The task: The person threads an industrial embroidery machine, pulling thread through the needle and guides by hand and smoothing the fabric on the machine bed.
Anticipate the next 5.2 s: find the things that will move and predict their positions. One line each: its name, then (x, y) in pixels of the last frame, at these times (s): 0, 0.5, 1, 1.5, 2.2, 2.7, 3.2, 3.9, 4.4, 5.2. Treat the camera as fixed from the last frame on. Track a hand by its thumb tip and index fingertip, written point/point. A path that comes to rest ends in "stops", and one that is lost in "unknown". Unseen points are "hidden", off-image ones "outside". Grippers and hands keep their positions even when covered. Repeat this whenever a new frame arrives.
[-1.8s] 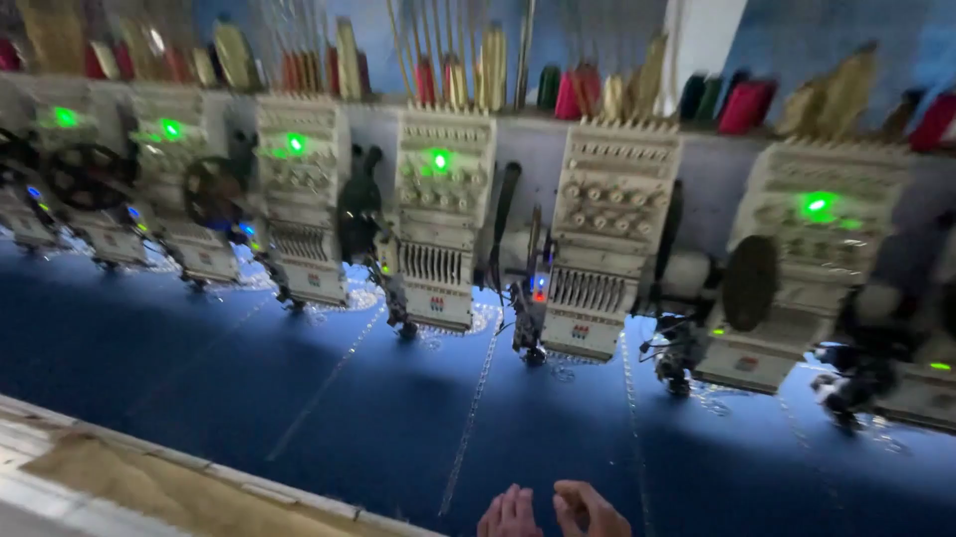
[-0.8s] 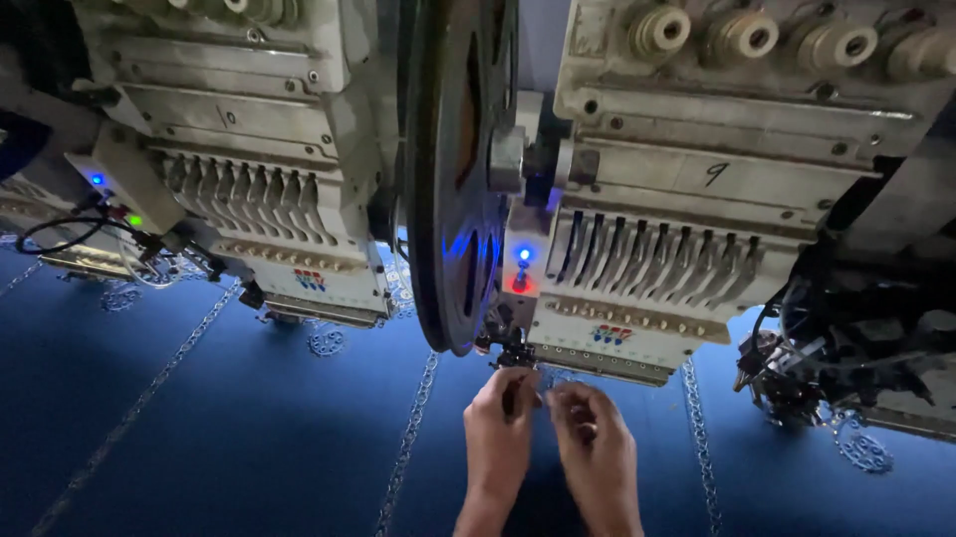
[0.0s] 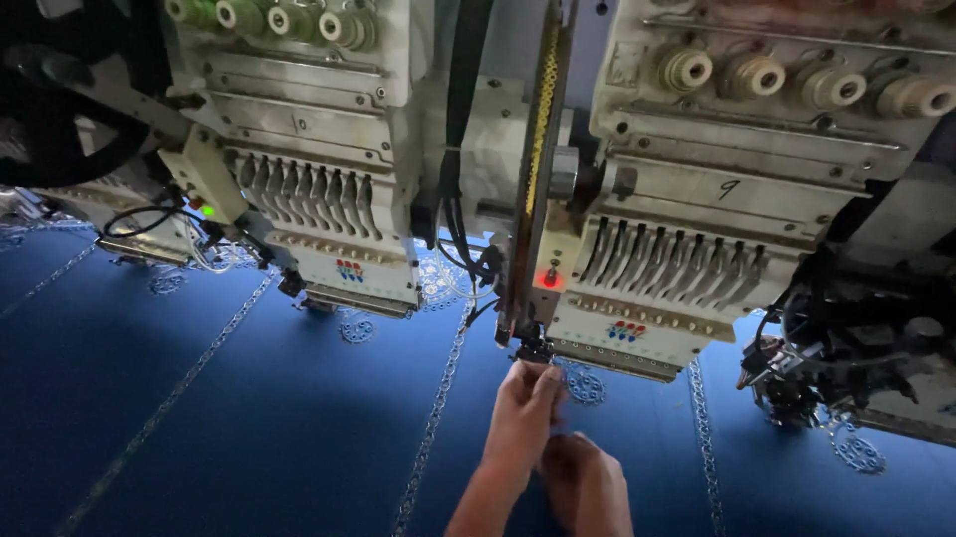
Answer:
thin embroidery thread: (557, 400) (541, 374) (537, 437) (500, 433) (538, 449) (556, 452) (531, 447) (547, 423) (538, 425) (531, 384)
left hand: (555, 370)/(558, 381) (509, 456)/(517, 452) (546, 402)/(551, 412) (436, 415)/(445, 411) (517, 488)/(516, 507) (541, 436)/(559, 431) (518, 466)/(542, 476) (501, 400)/(497, 404) (530, 413)/(524, 440) (520, 367)/(518, 387)
right hand: (552, 453)/(541, 459) (546, 366)/(554, 374) (526, 520)/(511, 504) (551, 450)/(537, 451) (554, 423)/(543, 421) (568, 506)/(544, 497) (526, 504)/(516, 450) (557, 433)/(548, 433) (553, 433)/(542, 434) (537, 391)/(534, 391)

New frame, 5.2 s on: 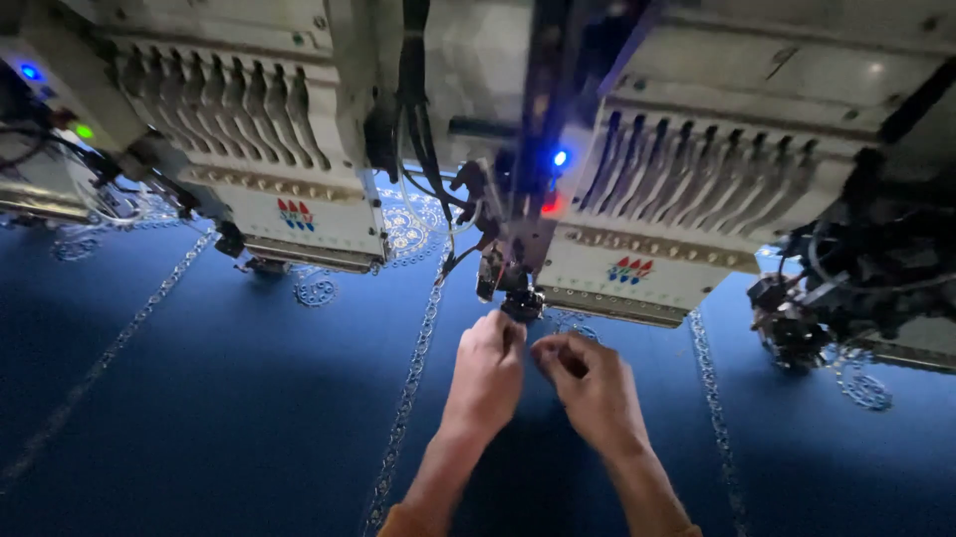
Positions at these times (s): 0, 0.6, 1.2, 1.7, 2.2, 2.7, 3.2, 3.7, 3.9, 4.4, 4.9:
thin embroidery thread: (530, 345) (533, 323) (545, 313) stops
left hand: (517, 325)/(514, 349) (524, 314)/(521, 318) (509, 323)/(528, 301) (518, 320)/(533, 289) stops
right hand: (538, 352)/(534, 352) (537, 335)/(533, 337) (550, 318)/(548, 324) stops

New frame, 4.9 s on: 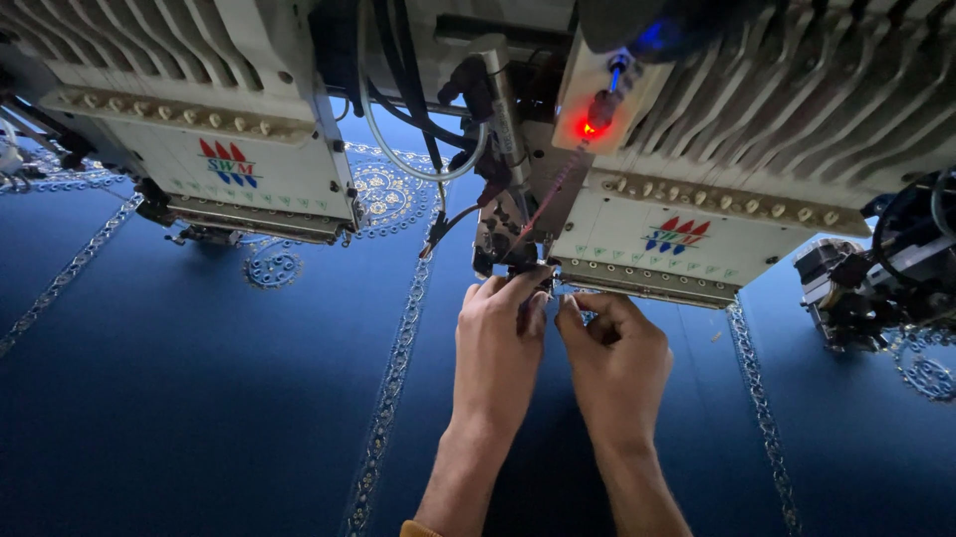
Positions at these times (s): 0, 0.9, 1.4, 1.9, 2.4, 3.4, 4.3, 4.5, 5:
thin embroidery thread: (559, 297) (564, 295) (567, 292) (567, 290) (567, 289) (552, 296) (471, 337) (478, 337) (499, 334)
left hand: (532, 303)/(551, 267) (538, 312)/(553, 269) (538, 311)/(549, 269) (541, 303)/(556, 265) (540, 300)/(557, 267) (440, 292)/(438, 285) (388, 358)/(397, 351) (390, 358)/(401, 349) (422, 362)/(422, 357)
right hand: (565, 305)/(563, 308) (568, 301)/(570, 305) (575, 299)/(576, 296) (576, 297)/(574, 294) (580, 296)/(577, 319) (599, 314)/(583, 301) (572, 323)/(551, 295) (577, 322)/(561, 286) (570, 324)/(565, 296)

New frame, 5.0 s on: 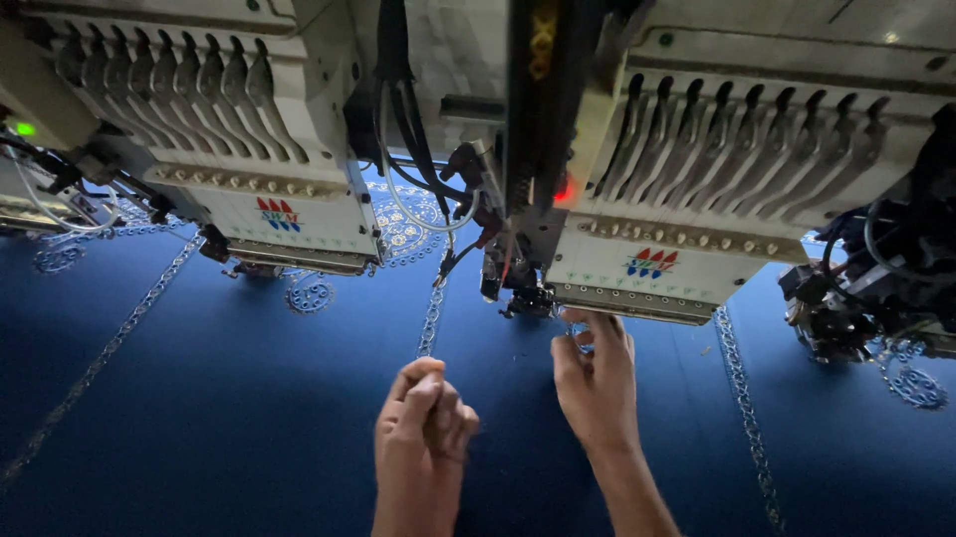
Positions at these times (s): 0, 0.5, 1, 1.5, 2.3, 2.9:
thin embroidery thread: (500, 351) (556, 382) (545, 366) (543, 373) hidden hidden
left hand: (435, 375)/(435, 370) (553, 456)/(553, 456) (529, 426)/(526, 430) (532, 433)/(530, 444) (629, 535)/(554, 445) outside
right hand: (563, 341)/(559, 316) (544, 329)/(555, 337) (593, 296)/(570, 299) (560, 317)/(549, 323) outside/(708, 523) outside

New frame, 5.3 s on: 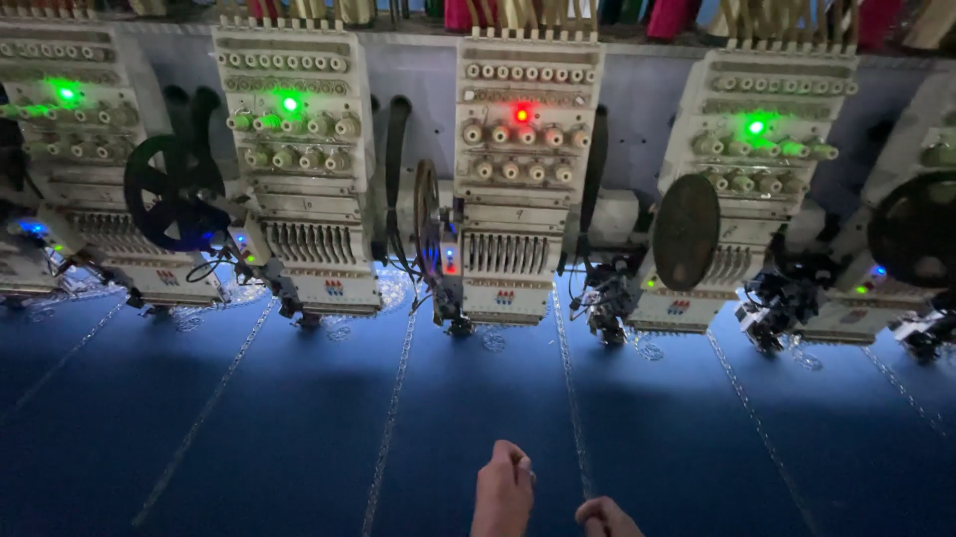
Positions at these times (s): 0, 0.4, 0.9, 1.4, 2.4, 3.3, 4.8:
left hand: (523, 459)/(525, 466) (579, 487)/(588, 489) outside unknown
right hand: (585, 515)/(577, 520) outside outside unknown

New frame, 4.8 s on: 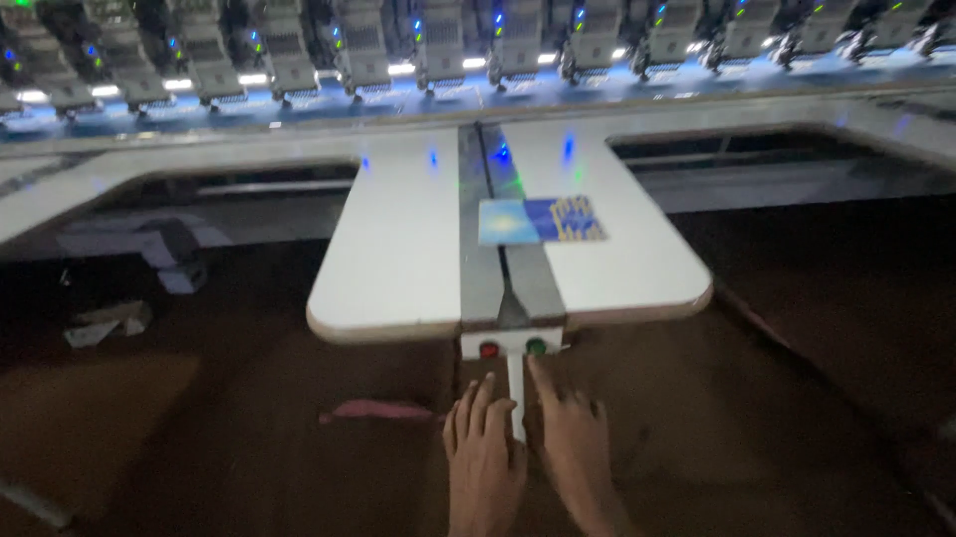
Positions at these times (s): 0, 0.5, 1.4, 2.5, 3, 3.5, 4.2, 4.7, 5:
left hand: (509, 440)/(516, 411) (494, 16)/outside outside (647, 17)/(635, 1) (647, 47)/(643, 50) (616, 98)/(620, 99) (626, 107)/(622, 113) (631, 83)/(635, 85) (634, 82)/(635, 85)
right hand: (543, 415)/(536, 357) outside outside (677, 5)/(675, 10) (667, 34)/(661, 34) (635, 91)/(625, 95) (620, 88)/(618, 93) (622, 75)/(618, 74) (620, 101)/(621, 104)

